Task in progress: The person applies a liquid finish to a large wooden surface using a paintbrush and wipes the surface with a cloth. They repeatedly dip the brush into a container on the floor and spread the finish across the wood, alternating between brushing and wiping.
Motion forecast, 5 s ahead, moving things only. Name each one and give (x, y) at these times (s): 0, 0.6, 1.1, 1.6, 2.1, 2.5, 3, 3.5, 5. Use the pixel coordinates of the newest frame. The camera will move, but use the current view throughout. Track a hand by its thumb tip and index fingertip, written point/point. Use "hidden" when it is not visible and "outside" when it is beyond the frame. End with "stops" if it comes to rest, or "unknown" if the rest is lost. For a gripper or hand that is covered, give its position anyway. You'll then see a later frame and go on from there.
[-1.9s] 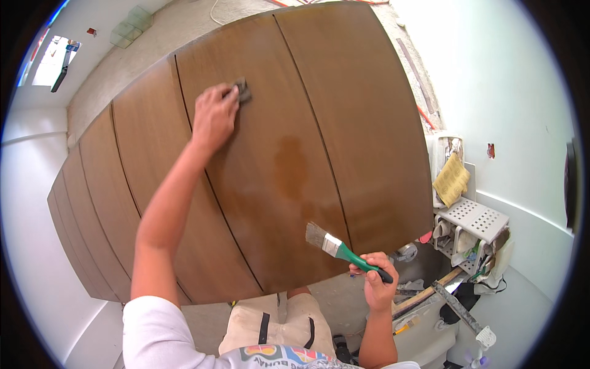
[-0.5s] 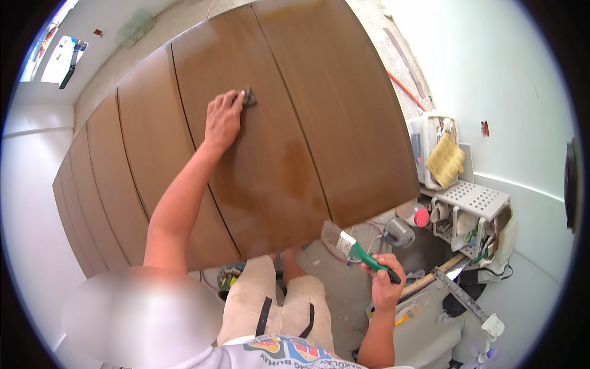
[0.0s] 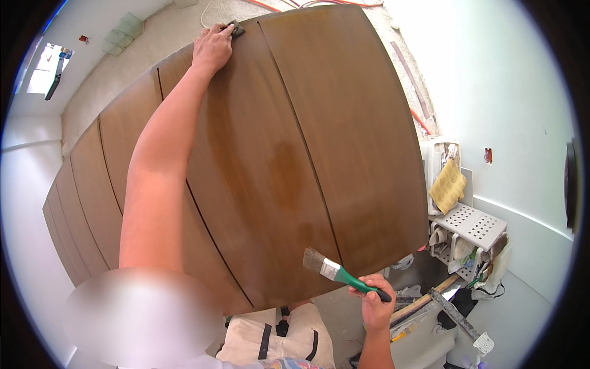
green-handled paintbrush: (344, 275) (388, 310) (372, 312) (343, 280) (376, 301) (397, 322) (379, 308) (345, 278) (359, 301)
small stained folded cloth: (235, 30) (332, 272) (304, 145) (259, 21) (341, 203) (347, 294) (308, 195) (248, 20) (260, 136)
left hand: (229, 36)/(232, 25) (325, 286)/(336, 277) (297, 156)/(301, 139) (257, 22)/(254, 16) (331, 221)/(341, 203) (336, 299)/(349, 286) (292, 208)/(304, 192) (242, 22)/(242, 16) (249, 148)/(256, 134)
right hand: (372, 294)/(367, 282) (405, 328)/(403, 316) (392, 329)/(388, 318) (366, 297)/(362, 287) (395, 320)/(391, 309) (412, 338)/(410, 327) (398, 324)/(395, 313) (371, 298)/(367, 286) (384, 320)/(380, 309)

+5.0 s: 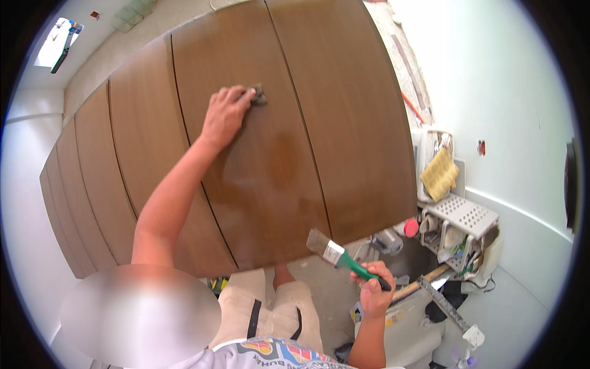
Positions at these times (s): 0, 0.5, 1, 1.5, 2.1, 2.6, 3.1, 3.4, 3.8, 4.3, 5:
green-handled paintbrush: (347, 260) (325, 219) (353, 249) (371, 286) (329, 228) (314, 212) (340, 267) (346, 287) (326, 255) (301, 190) (324, 231)
small stained folded cloth: (256, 94) outside (295, 157) (280, 251) (234, 45) (220, 9) (265, 212) (275, 274) (227, 179) (191, 18) (217, 148)
left hand: (245, 105)/(253, 92) (215, 2)/outside (284, 177)/(295, 164) (274, 270)/(286, 258) (225, 50)/(230, 39) (213, 14)/(217, 8) (257, 228)/(265, 216) (263, 283)/(273, 275) (215, 193)/(222, 178) (184, 24)/(187, 17) (216, 165)/(218, 152)
right hand: (374, 281)/(369, 270) (355, 239)/(348, 229) (381, 273)/(377, 259) (394, 309)/(392, 293) (362, 248)/(356, 236) (346, 229)/(341, 218) (370, 292)/(366, 275) (374, 310)/(371, 294) (357, 277)/(353, 263) (336, 204)/(330, 196) (362, 256)/(355, 241)

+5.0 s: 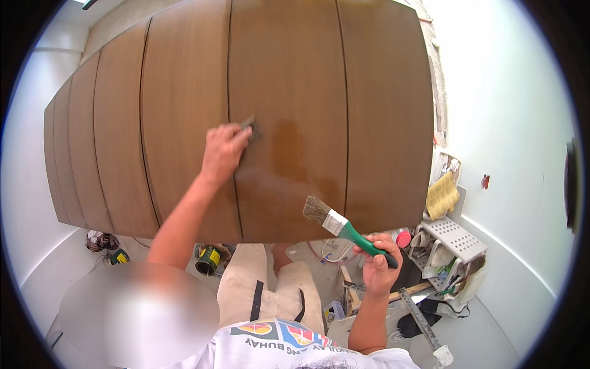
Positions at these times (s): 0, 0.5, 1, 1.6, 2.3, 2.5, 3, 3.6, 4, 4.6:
green-handled paintbrush: (348, 231) (366, 290) (363, 284) (367, 229) (356, 205) (364, 233) (385, 294) (372, 254) (362, 212) (382, 243)
small stained folded cloth: (249, 126) (267, 229) (278, 252) (273, 43) (291, 16) (304, 100) (310, 263) (318, 77) outside (339, 102)
left hand: (244, 143)/(249, 131) (256, 239)/(265, 231) (265, 263)/(277, 253) (259, 48)/(267, 39) (282, 20)/(288, 16) (293, 107)/(301, 101) (298, 270)/(308, 264) (302, 80)/(314, 73) outside (327, 111)/(336, 106)
right hand: (379, 260)/(374, 244) (385, 314)/(384, 299) (383, 308)/(381, 294) (394, 256)/(387, 243) (382, 232)/(377, 220) (389, 263)/(384, 248) (398, 318)/(398, 304) (392, 280)/(389, 268) (388, 239)/(383, 227) (402, 272)/(399, 257)

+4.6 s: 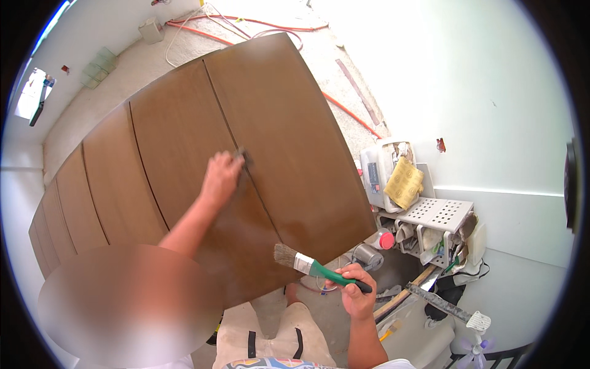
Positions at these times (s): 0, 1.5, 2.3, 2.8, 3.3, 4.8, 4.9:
green-handled paintbrush: (318, 268) (217, 352) (213, 341) (214, 343) (212, 341) (120, 188) (113, 158)
small stained folded cloth: (242, 158) (262, 367) outside outside outside (210, 359) (203, 353)
left hand: (235, 171)/(242, 163) (257, 368)/(259, 364) outside outside outside (204, 364)/(205, 357) (197, 359)/(198, 351)
right hand: (350, 288)/(343, 275) (220, 352)/(219, 349) (211, 341)/(210, 337) (209, 342)/(209, 338) (210, 341)/(209, 336) (116, 176)/(120, 175) (109, 145)/(113, 145)

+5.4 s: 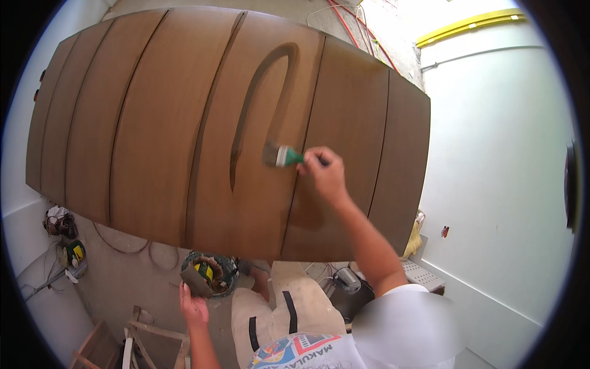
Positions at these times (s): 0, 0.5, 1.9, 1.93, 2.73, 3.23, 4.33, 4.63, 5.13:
green-handled paintbrush: (293, 157) (304, 162) (225, 238) (221, 240) (302, 48) (259, 246) (315, 278) (329, 242) (345, 215)
small stained folded cloth: (195, 281) (202, 295) (199, 272) (199, 273) (201, 269) (201, 275) (284, 190) (305, 77) (310, 82)
left hand: (184, 286)/(187, 276) (192, 299)/(195, 290) (190, 279)/(196, 267) (189, 281)/(195, 269) (189, 276)/(197, 266) (189, 281)/(196, 269) (269, 195)/(280, 185) (297, 77)/(304, 70) (300, 84)/(307, 77)
right hand: (307, 156)/(305, 158) (307, 176)/(309, 169) (244, 265)/(231, 254) (239, 255)/(229, 244) (302, 54)/(304, 49) (268, 257)/(264, 247) (325, 288)/(322, 280) (348, 257)/(345, 247) (367, 230)/(364, 222)

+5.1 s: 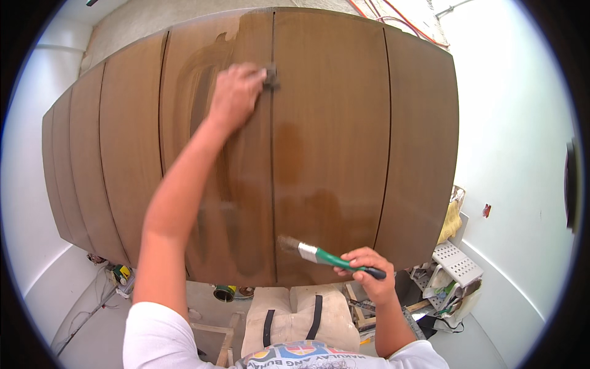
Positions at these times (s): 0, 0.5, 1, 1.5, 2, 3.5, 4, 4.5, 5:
green-handled paintbrush: (325, 257) (329, 293) (340, 303) (348, 294) (357, 275) (328, 267) (325, 246) (315, 271) (320, 283)
small stained folded cloth: (269, 78) (275, 280) (268, 274) (271, 278) (260, 33) (224, 81) (228, 51) (247, 272) (240, 263)
left hand: (258, 87)/(263, 74) (264, 288)/(273, 281) (259, 278)/(267, 270) (258, 280)/(270, 274) (251, 37)/(260, 30) (214, 89)/(221, 77) (219, 59)/(225, 49) (239, 279)/(245, 272) (230, 271)/(237, 264)
right hand: (354, 275)/(349, 266) (356, 307)/(351, 295) (359, 313)/(356, 304) (368, 301)/(363, 293) (381, 292)/(378, 282) (353, 284)/(350, 275) (354, 265)/(349, 254) (343, 291)/(340, 277) (347, 302)/(344, 288)

